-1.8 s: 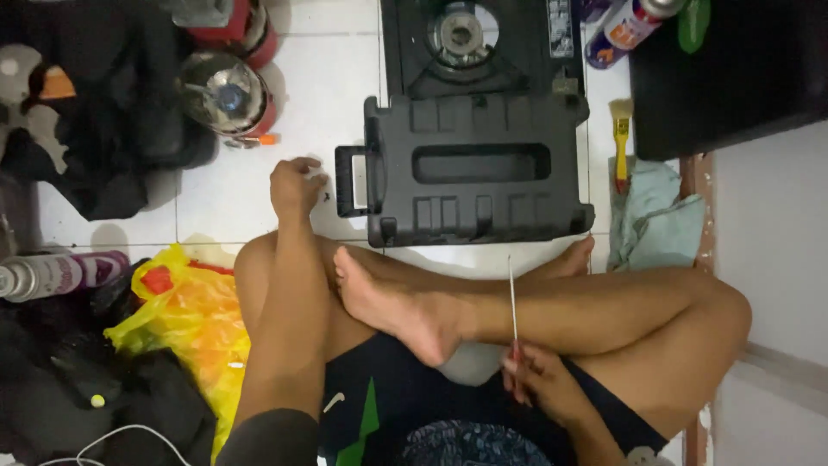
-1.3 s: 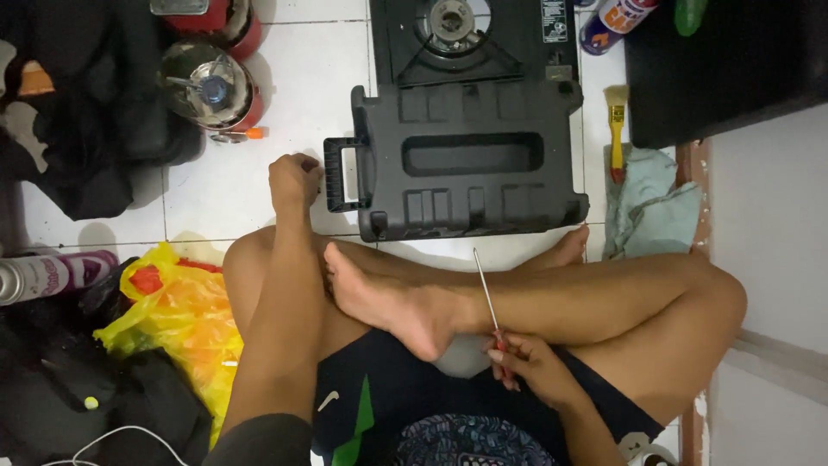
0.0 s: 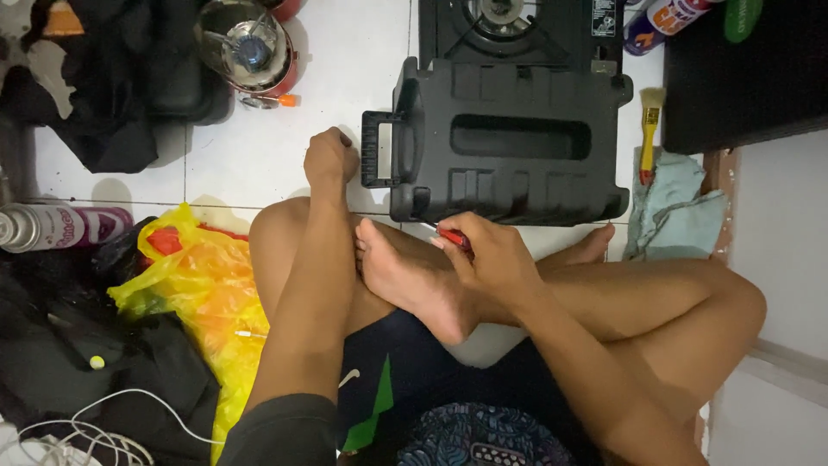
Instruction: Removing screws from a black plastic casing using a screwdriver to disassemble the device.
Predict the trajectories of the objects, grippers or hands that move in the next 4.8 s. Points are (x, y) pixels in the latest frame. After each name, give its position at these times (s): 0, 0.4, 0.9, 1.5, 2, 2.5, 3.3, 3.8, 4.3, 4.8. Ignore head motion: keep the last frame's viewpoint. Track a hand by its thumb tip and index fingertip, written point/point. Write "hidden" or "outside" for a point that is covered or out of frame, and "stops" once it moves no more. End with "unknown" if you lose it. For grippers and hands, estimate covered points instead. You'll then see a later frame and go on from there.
red-handled screwdriver: (442, 233) (436, 226) hidden hidden hidden hidden hidden hidden (496, 245) (609, 301)
black plastic carrying case: (510, 142) (510, 142) (517, 156) (515, 150) (519, 155) (518, 153) (516, 146) (515, 158) stops
left hand: (346, 151)/(344, 148) (352, 145)/(348, 142) (392, 157)/(387, 167) (409, 174)/(391, 178) (402, 175)/(391, 177) (400, 174)/(392, 177) (396, 170)/(391, 175) (328, 147)/(326, 147) (349, 159)/(348, 157) (318, 180)/(317, 175)
right hand: (438, 246)/(443, 230) (433, 235)/(438, 224) (428, 217)/(434, 214) (422, 221)/(427, 194) (425, 216)/(427, 209) (430, 213)/(438, 205) (429, 218)/(435, 212) (440, 230)/(438, 224) (510, 260)/(521, 238) (671, 313)/(656, 307)

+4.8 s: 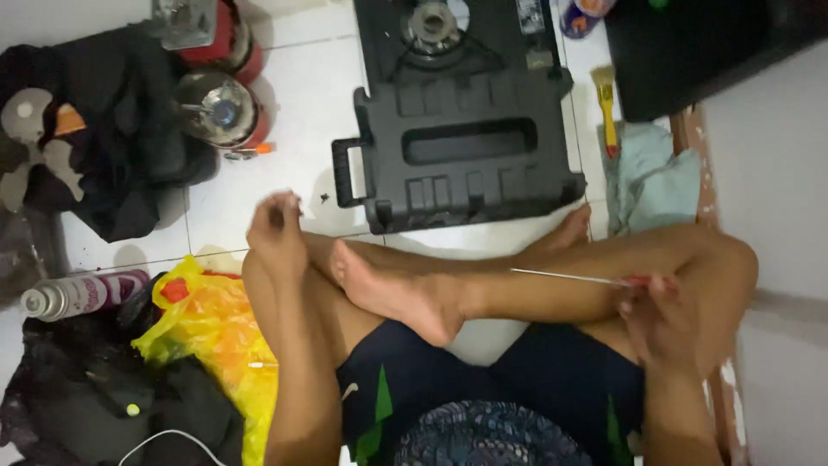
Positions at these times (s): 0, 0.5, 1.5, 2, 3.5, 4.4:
red-handled screwdriver: (598, 280) (539, 266) (535, 249) (538, 251) (486, 233) (493, 228)
left hand: (297, 204)/(297, 199) (442, 238)/(453, 253) (444, 233)/(452, 254) (453, 235)/(455, 247) (447, 247)/(449, 245) (448, 248)/(450, 244)
right hand: (661, 283)/(645, 279) (623, 252)/(595, 251) (599, 247)/(577, 246) (598, 248)/(578, 248) (489, 243)/(490, 229) (494, 229)/(501, 219)

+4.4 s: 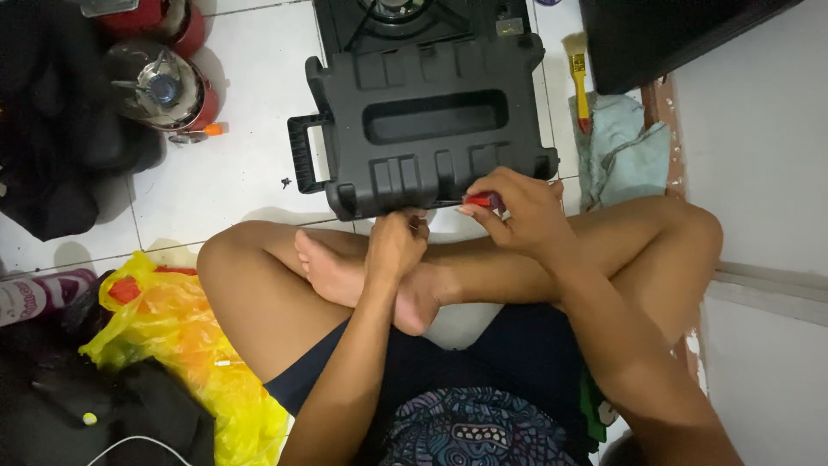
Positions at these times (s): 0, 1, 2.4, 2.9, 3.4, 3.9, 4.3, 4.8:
red-handled screwdriver: (463, 202) (443, 206) (437, 205) (430, 207) hidden hidden hidden hidden
left hand: (422, 226)/(423, 222) (421, 219)/(417, 225) (428, 111)/(405, 50) stops
right hand: (463, 204)/(470, 192) (453, 203)/(467, 194) (447, 200)/(452, 189) (438, 202)/(462, 190) (452, 203)/(455, 188) (440, 198)/(443, 192) (446, 202)/(449, 195) (449, 201)/(454, 196)

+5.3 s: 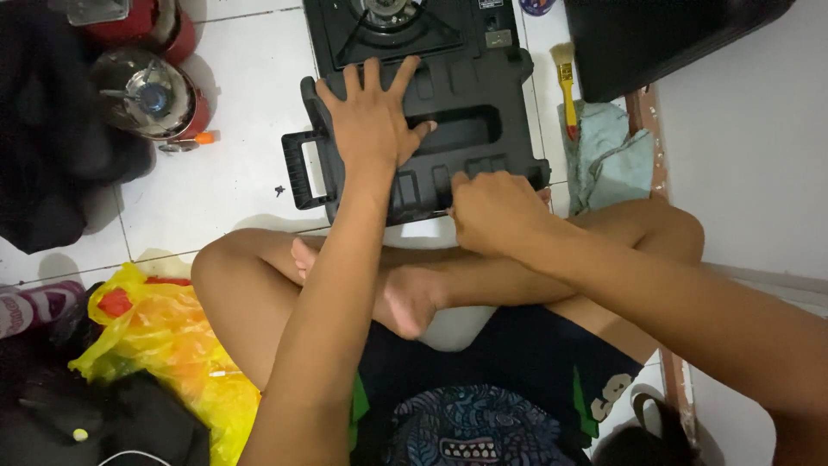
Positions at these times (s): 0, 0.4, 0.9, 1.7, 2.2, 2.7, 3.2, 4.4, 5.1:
right hand: (456, 211)/(473, 199) (447, 212)/(464, 202) (452, 211)/(462, 205) (450, 224)/(454, 219) (457, 222)/(461, 214) (459, 222)/(469, 216) (459, 220)/(467, 213) (468, 217)/(472, 201) (466, 228)/(464, 221)

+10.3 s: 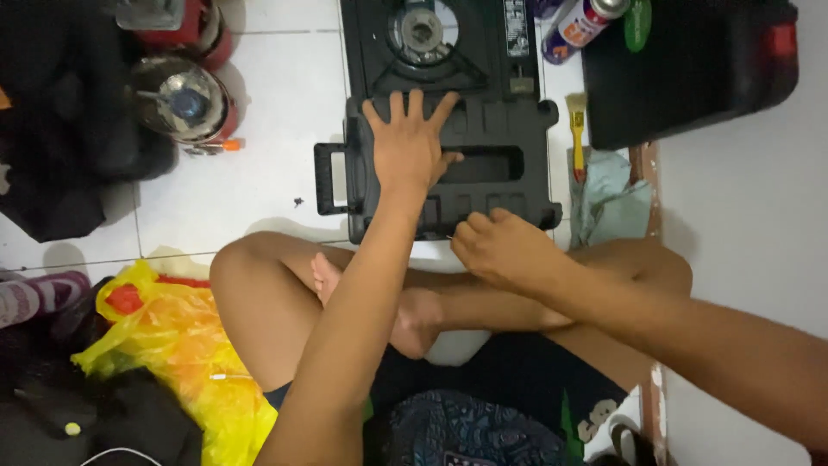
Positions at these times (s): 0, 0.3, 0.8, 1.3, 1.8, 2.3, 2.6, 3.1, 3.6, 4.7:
right hand: (470, 251)/(469, 249) (480, 247)/(480, 238) (482, 240)/(482, 244) (467, 237)/(483, 236) (483, 244)/(488, 250) (481, 242)/(481, 244) (478, 237)/(481, 244) (462, 230)/(477, 224) (467, 211)/(456, 226) (503, 183)/(492, 175)

